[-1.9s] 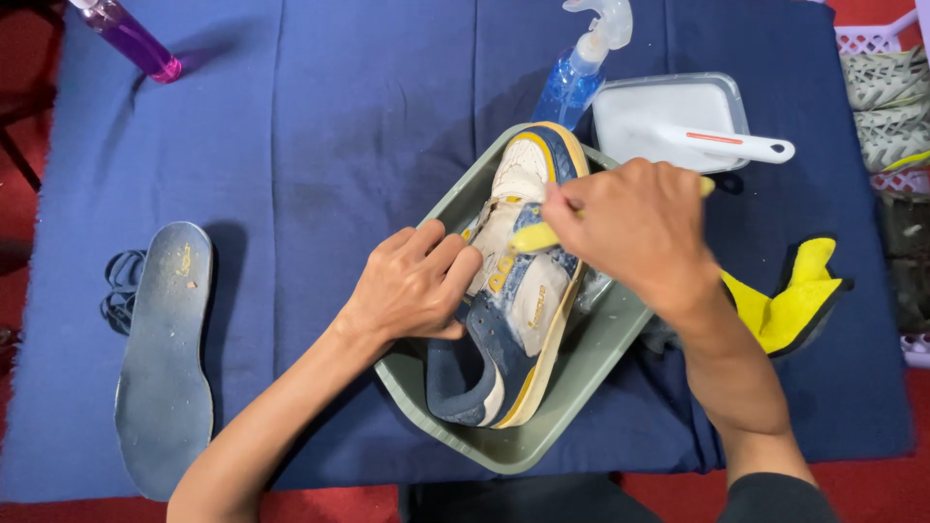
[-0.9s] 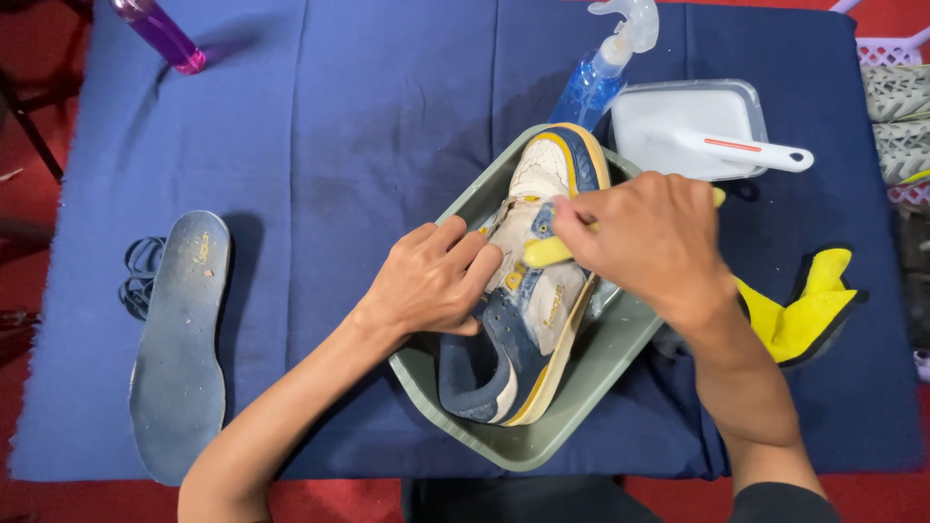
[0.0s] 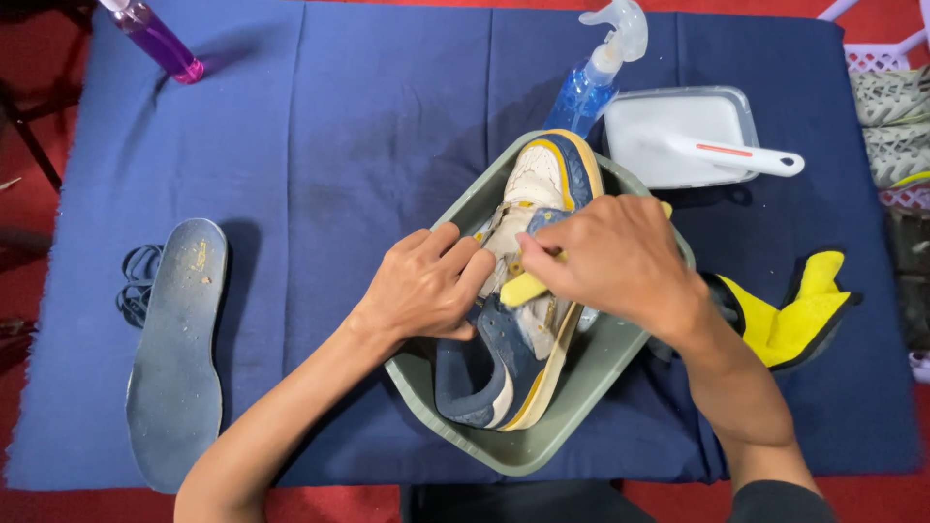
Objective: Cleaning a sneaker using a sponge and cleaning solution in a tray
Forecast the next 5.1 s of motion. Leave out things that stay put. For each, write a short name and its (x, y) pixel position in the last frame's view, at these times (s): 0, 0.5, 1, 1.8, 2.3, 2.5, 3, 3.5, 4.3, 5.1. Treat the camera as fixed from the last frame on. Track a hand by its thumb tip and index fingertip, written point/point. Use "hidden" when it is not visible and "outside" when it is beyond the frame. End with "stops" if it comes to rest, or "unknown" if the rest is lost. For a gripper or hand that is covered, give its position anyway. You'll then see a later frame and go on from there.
yellow scrubbing brush: (586, 253) (590, 237) (577, 240) (551, 219) (553, 224) (556, 219) (565, 215) (577, 207) (601, 186) (592, 189)
right hand: (530, 236)/(574, 269) (543, 236)/(583, 267) (537, 246)/(574, 272) (494, 222)/(558, 237) (491, 228)/(551, 251) (498, 226)/(562, 235) (516, 234)/(574, 231) (525, 232)/(582, 222) (551, 202)/(605, 195) (540, 197)/(591, 210)

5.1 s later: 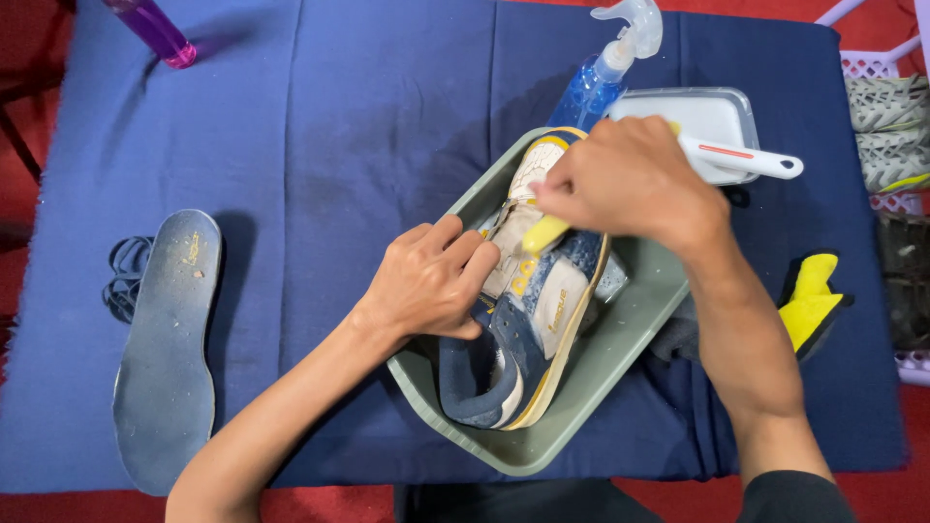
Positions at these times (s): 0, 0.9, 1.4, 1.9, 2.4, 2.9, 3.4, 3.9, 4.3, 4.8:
yellow scrubbing brush: (602, 186) (626, 197) (601, 229) (616, 239) (617, 259) (638, 263) (632, 279) (653, 264) (632, 258) (627, 259)
right hand: (548, 194)/(599, 208) (577, 183)/(601, 208) (543, 217)/(591, 247) (561, 221)/(613, 253) (561, 254)/(608, 278) (587, 261)/(629, 284) (584, 284)/(620, 302) (592, 262)/(629, 282) (573, 243)/(616, 274) (571, 242)/(615, 273)

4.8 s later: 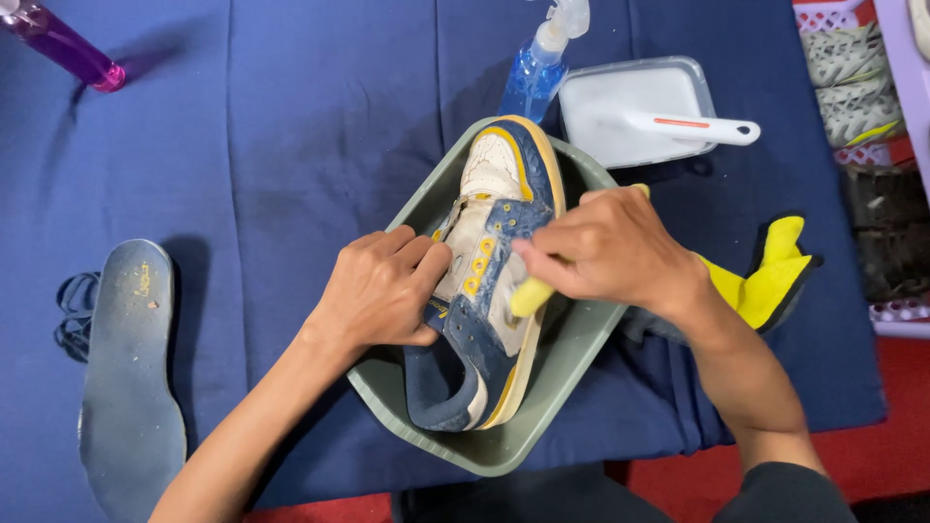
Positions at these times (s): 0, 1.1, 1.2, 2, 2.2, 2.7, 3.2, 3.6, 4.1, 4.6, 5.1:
yellow scrubbing brush: (580, 248) (577, 250) (562, 261) (573, 279) (600, 243) (624, 223) (617, 225) (582, 237) (591, 232) (588, 251) (590, 260)
right hand: (522, 236)/(570, 263) (519, 237)/(561, 272) (503, 253)/(546, 280) (512, 293)/(559, 304) (535, 249)/(584, 266) (558, 218)/(603, 242) (556, 222)/(592, 246) (527, 224)/(564, 253) (536, 223)/(573, 250) (532, 244)/(568, 271) (526, 266)/(566, 281)

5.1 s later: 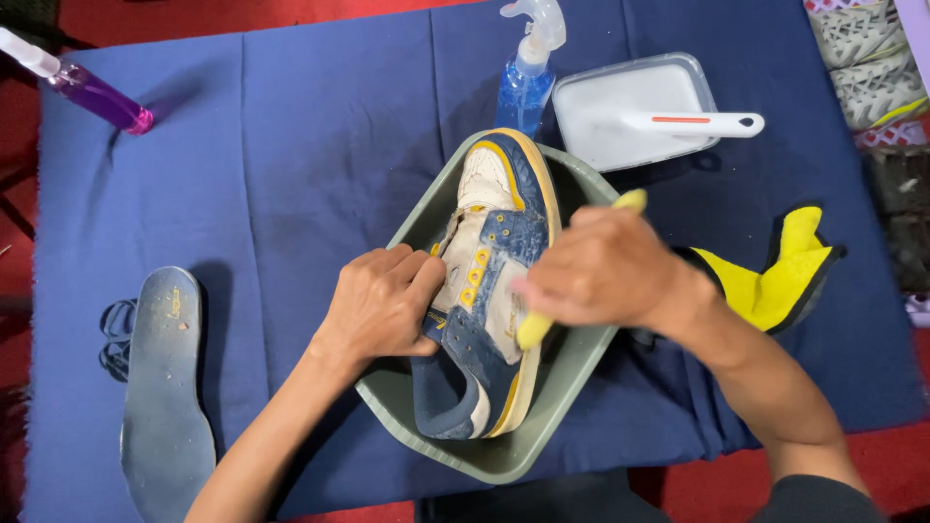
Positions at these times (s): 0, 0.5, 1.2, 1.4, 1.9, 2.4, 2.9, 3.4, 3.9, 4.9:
yellow scrubbing brush: (581, 267) (610, 230) (558, 297) (556, 293) (562, 266) (586, 252) (601, 224) (589, 241) (594, 253) (565, 264)
right hand: (518, 276)/(559, 289) (548, 230)/(593, 250) (501, 312)/(547, 317) (499, 303)/(549, 314) (514, 263)/(548, 285) (527, 234)/(566, 268) (540, 198)/(585, 236) (531, 241)/(572, 259) (536, 253)/(579, 279) (509, 258)/(551, 283)

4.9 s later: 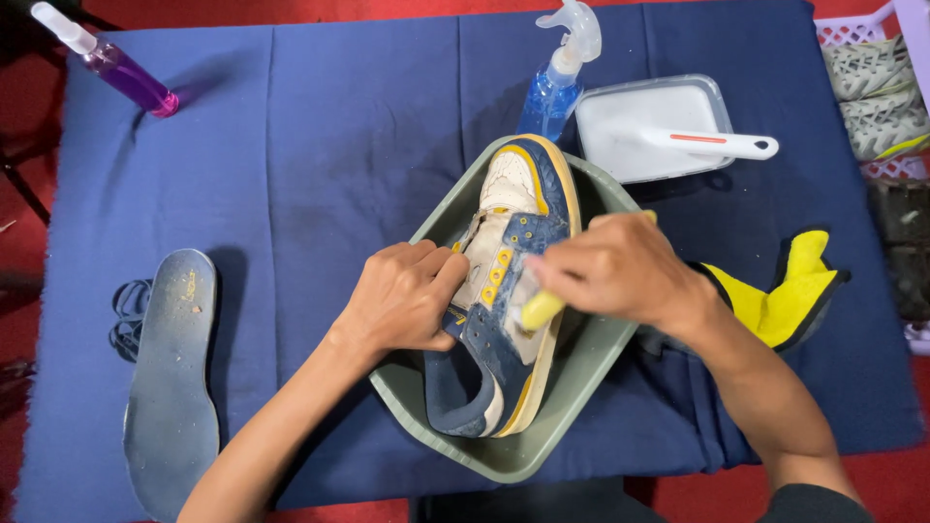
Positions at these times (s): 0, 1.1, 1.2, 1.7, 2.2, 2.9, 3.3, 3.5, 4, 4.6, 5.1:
yellow scrubbing brush: (587, 269) (590, 260) (595, 252) (583, 275) (600, 245) (617, 234) (607, 242) (588, 281) (581, 277) (584, 269) (591, 273)
right hand: (533, 259)/(571, 287) (533, 247)/(577, 275) (540, 233)/(582, 266) (526, 265)/(571, 283) (532, 233)/(578, 255) (546, 219)/(592, 242) (538, 224)/(588, 248) (517, 276)/(565, 292) (539, 300)/(529, 275) (534, 291)/(542, 289) (539, 288)/(544, 281)

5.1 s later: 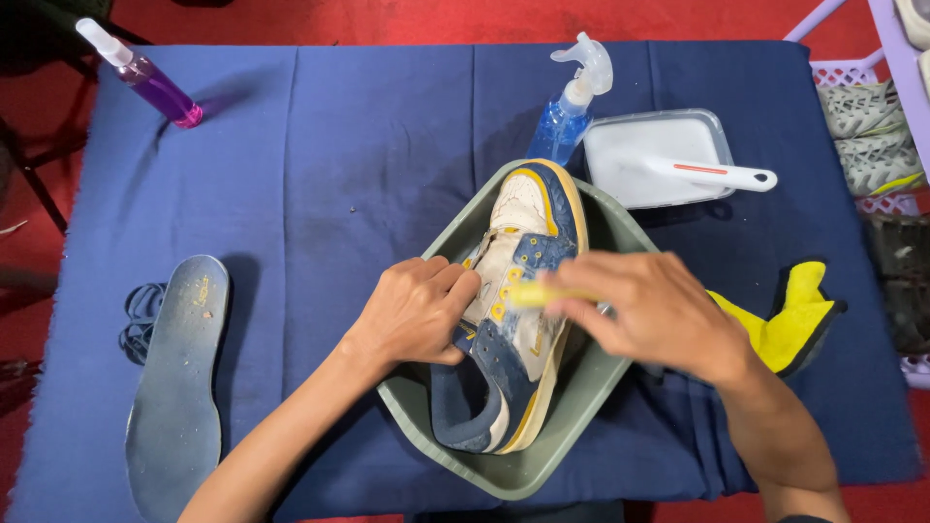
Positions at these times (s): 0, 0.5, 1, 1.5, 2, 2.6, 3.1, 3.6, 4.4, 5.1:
yellow scrubbing brush: (599, 293) (597, 309) (619, 285) (603, 299) (618, 231) (601, 239) (601, 230) (594, 277) (568, 319) (562, 312)
right hand: (548, 307)/(553, 300) (561, 337)/(554, 312) (581, 307)/(570, 283) (568, 322)/(547, 299) (576, 234)/(577, 222) (530, 255)/(556, 242) (542, 242)/(557, 231) (541, 292)/(532, 265) (532, 343)/(507, 317) (522, 333)/(503, 307)

